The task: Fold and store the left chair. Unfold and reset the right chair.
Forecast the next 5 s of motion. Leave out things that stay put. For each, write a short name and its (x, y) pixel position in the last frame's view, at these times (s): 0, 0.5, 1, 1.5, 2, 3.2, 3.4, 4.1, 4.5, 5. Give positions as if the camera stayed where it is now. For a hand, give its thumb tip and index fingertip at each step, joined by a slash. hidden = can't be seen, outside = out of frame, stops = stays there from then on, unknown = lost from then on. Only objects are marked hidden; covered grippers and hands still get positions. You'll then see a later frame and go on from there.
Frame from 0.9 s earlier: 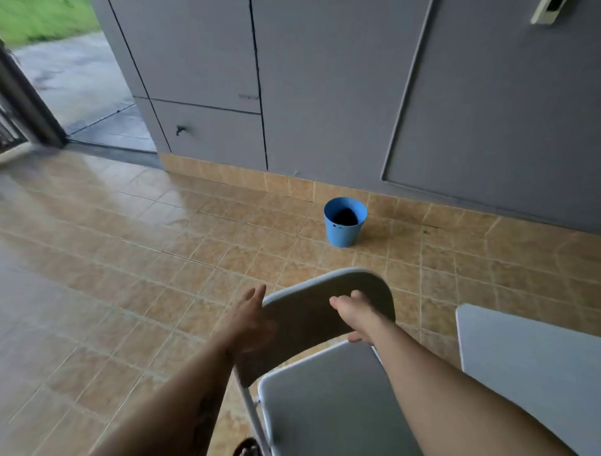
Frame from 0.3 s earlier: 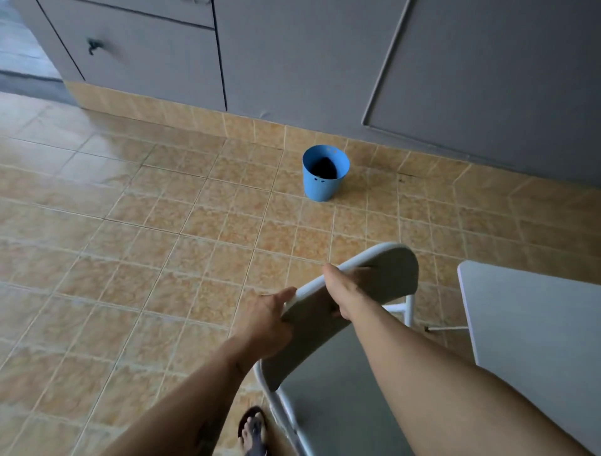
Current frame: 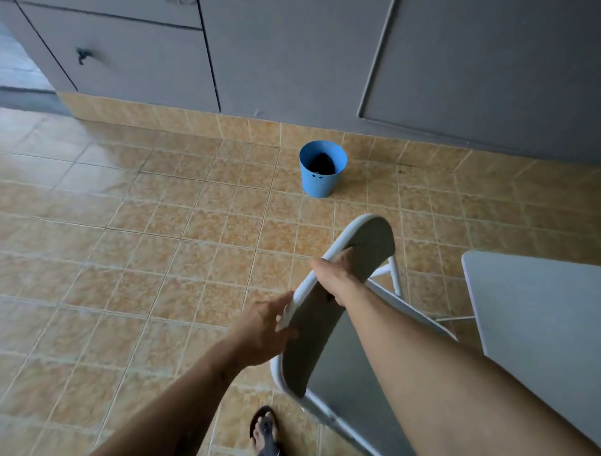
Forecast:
grey folding chair: (343, 334) (373, 308) (394, 311) (420, 309) (442, 305) (444, 300) (439, 300) (435, 304) (446, 333) (446, 333)
left hand: (293, 330)/(297, 292) (314, 249)/(314, 238) (366, 260)/(357, 235) (411, 270)/(396, 237) (440, 269)/(427, 240) (445, 279)/(475, 277) (441, 278)/(458, 283) (447, 279)/(469, 278) (547, 304)/(548, 308) outside
right hand: (311, 258)/(345, 249) (300, 309)/(345, 275) (341, 319)/(373, 275) (399, 326)/(418, 284) (433, 326)/(450, 286) (446, 309)/(460, 306) (446, 318)/(454, 322) (449, 319)/(456, 323) (580, 386)/(598, 376) outside

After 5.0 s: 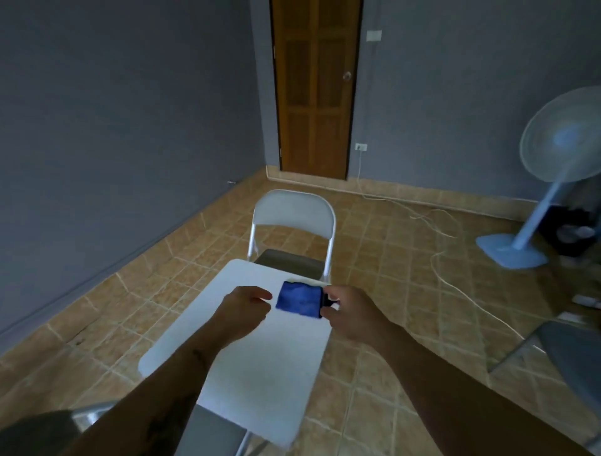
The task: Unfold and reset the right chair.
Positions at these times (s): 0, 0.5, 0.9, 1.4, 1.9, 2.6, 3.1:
left hand: (265, 303)/(272, 298) (342, 227)/(346, 224) (348, 177)/(351, 176) (350, 187)/(340, 185) (338, 197)/(317, 200) (332, 198)/(320, 202) (334, 200)/(320, 204)
right hand: (325, 313)/(326, 301) (390, 221)/(390, 208) (388, 176)/(388, 167) (377, 161)/(371, 157) (335, 172)/(328, 172) (309, 186)/(304, 189) (310, 195)/(300, 193)

